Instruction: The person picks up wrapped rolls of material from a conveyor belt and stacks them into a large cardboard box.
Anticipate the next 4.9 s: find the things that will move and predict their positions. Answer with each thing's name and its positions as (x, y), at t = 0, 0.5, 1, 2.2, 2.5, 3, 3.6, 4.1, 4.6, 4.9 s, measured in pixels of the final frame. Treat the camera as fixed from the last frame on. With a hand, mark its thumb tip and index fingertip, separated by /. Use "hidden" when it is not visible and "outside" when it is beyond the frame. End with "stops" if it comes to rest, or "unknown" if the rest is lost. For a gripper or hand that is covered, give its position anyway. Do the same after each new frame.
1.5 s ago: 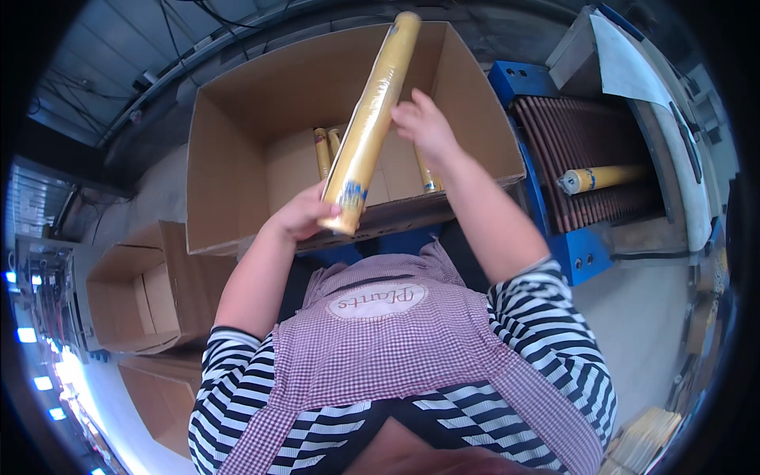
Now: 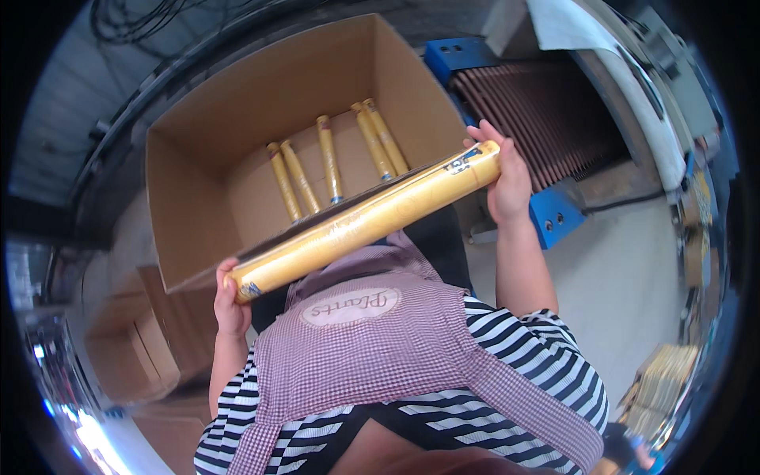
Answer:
yellow wrapped roll: (366, 223) (300, 178) (338, 149) (346, 155) stops
yellow wrapped roll: hidden hidden hidden (592, 129) (592, 129) (575, 135) (562, 130) (373, 188) (312, 185) (352, 133)
left hand: (224, 279)/(234, 259) (203, 277)/(217, 258) (282, 218)/(268, 199) (278, 253)/(269, 231) (277, 252)/(269, 231) (276, 251)/(268, 230) (279, 249)/(272, 229) (337, 152)/(369, 153) (310, 141)/(315, 147) (313, 196)/(297, 179)
right hand: (514, 141)/(494, 119) (404, 79)/(409, 62) (332, 146)/(335, 150) (427, 181)/(430, 162) (470, 173)/(475, 159) (555, 141)/(577, 152) (547, 132)/(552, 131) (430, 265)/(417, 208) (391, 210)/(381, 195) (380, 119)/(377, 125)

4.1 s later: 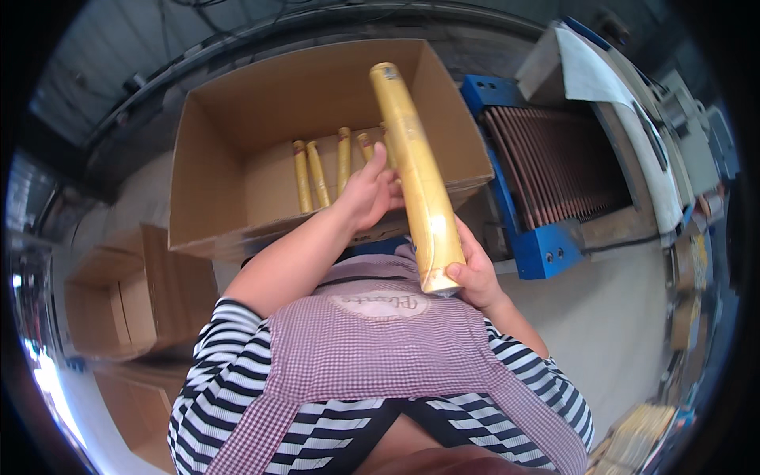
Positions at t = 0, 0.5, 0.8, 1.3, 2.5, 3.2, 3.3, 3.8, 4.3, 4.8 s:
yellow wrapped roll: (417, 176) (352, 169) (388, 139) (376, 161) (399, 156) stops
left hand: (380, 148)/(404, 158) (353, 136)/(353, 145) (342, 189)/(327, 171) (329, 238)/(324, 212) stops
right hand: (449, 257)/(441, 210) (418, 208)/(409, 196) (415, 134)/(410, 140) (387, 168)/(400, 164) (423, 207)/(430, 185) (422, 210)/(429, 183) unknown

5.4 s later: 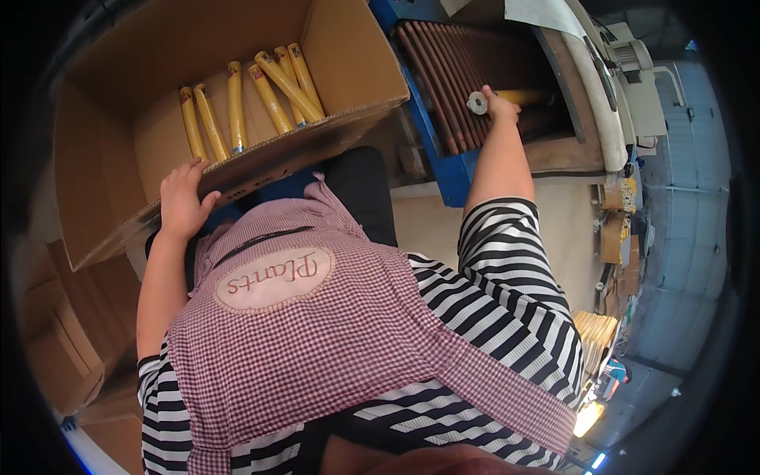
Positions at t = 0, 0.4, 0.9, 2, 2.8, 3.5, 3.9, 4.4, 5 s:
yellow wrapped roll: (289, 87) (289, 87) (289, 87) (289, 87) (289, 87) (289, 87) (289, 87) (289, 87) (287, 107)
yellow wrapped roll: (508, 100) (482, 87) (340, 94) (221, 64) (259, 89) stops
yellow wrapped roll: hidden hidden (546, 105) (546, 105) (455, 90) (294, 162) (248, 75) (303, 83) (307, 88)
left hand: (210, 196)/(204, 164) (213, 201)/(205, 169) (229, 195)/(179, 125) (182, 172)/(216, 140) (354, 121)/(340, 87) (137, 253)/(160, 241) (153, 193)/(189, 174) (213, 204)/(215, 185) (203, 203)/(210, 186)
right hand: (481, 85)/(506, 105) (463, 77)/(480, 101) (312, 95)/(320, 84) outside (449, 83)/(467, 89) (453, 73)/(440, 48) (259, 41)/(285, 28) (290, 84)/(298, 78) (313, 135)/(316, 147)

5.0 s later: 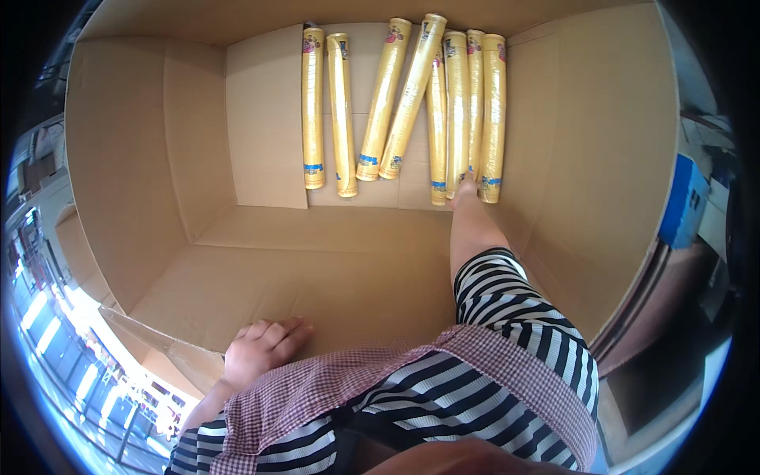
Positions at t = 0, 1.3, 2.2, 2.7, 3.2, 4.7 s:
yellow wrapped roll: (412, 96) (409, 96) (408, 100) (417, 146) stops
yellow wrapped roll: hidden hidden (657, 344) (657, 344) (642, 344) (370, 462)
left hand: (296, 356)/(308, 327) (295, 347)/(310, 321) (288, 341)/(307, 319) (299, 340)/(305, 317) (299, 322)/(299, 296) (210, 378)/(243, 372)
right hand: (469, 170)/(463, 178) (386, 147)/(399, 145) (408, 170)/(415, 152) (387, 147)/(413, 102) (643, 348)/(642, 366) outside

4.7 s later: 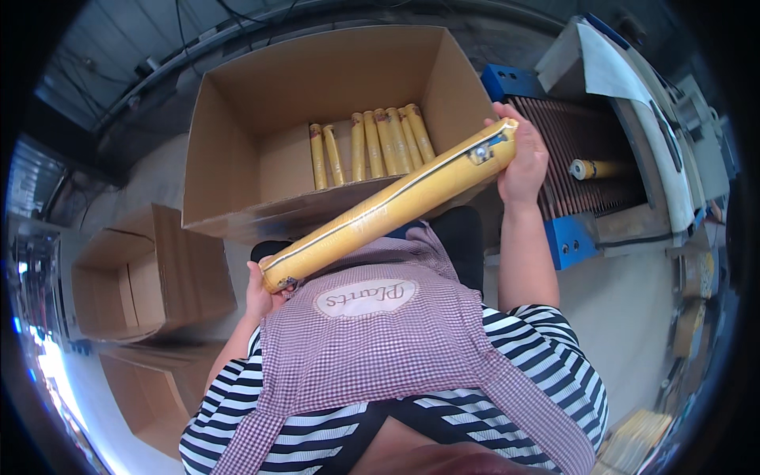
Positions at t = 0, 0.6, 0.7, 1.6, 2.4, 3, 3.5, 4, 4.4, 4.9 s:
yellow wrapped roll: (389, 207) (398, 107) (411, 126) (424, 131) stops
yellow wrapped roll: (600, 170) (600, 170) (600, 170) (548, 170) (480, 185) (409, 172) (387, 138) (406, 146) (412, 134) (412, 134)
yellow wrapped roll: hidden hidden hidden hidden hidden hidden hidden (611, 152) (611, 152) (613, 177)
left hand: (246, 261)/(279, 258) (333, 184)/(357, 193) (322, 199)/(338, 201) (402, 201)/(404, 202) (297, 217)/(319, 216) (264, 243)/(294, 243) (331, 199)/(349, 204) (315, 222)/(322, 220) (336, 225)/(341, 220) (358, 234)/(362, 228)
right hand: (525, 122)/(504, 107) (386, 108)/(394, 103) (401, 115)/(403, 117) (555, 186)/(548, 196) (603, 167)/(583, 132) (522, 87)/(506, 74) (379, 127)/(380, 135) (396, 151)/(411, 145) (459, 160)/(463, 145) (594, 177)/(606, 187)

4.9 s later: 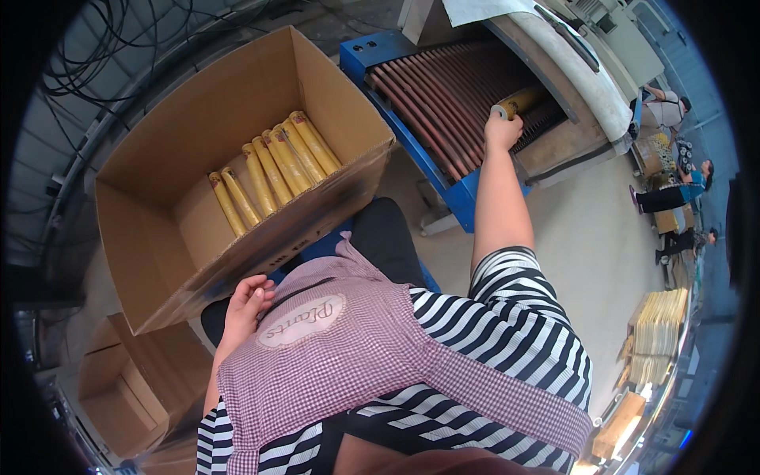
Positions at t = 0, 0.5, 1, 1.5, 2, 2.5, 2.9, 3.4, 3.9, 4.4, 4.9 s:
yellow wrapped roll: (518, 104) (503, 109) (374, 145) (255, 278) (204, 255) (228, 182) (239, 167) (247, 185) stops
smartphone: hidden hidden hidden hidden hidden hidden hidden hidden (251, 286) (280, 229) (294, 257)
left hand: (260, 287)/(265, 277) (274, 286)/(275, 274) (288, 217)/(271, 190) (208, 360)/(215, 343) (180, 342)/(197, 324) (242, 299)/(250, 287) (277, 294)/(293, 289) (317, 287)/(328, 276) (221, 287)/(213, 254) (266, 271)/(277, 252) (317, 316)/(324, 262)
right hand: (496, 112)/(515, 117) (474, 98)/(484, 109) (292, 214)/(312, 179) (382, 116)/(363, 85) (292, 86)/(292, 75) (232, 187)/(241, 181) (249, 183)/(270, 178) (308, 209)/(301, 198) (302, 264)/(283, 245) (287, 260)/(273, 177) (316, 219)/(273, 221)

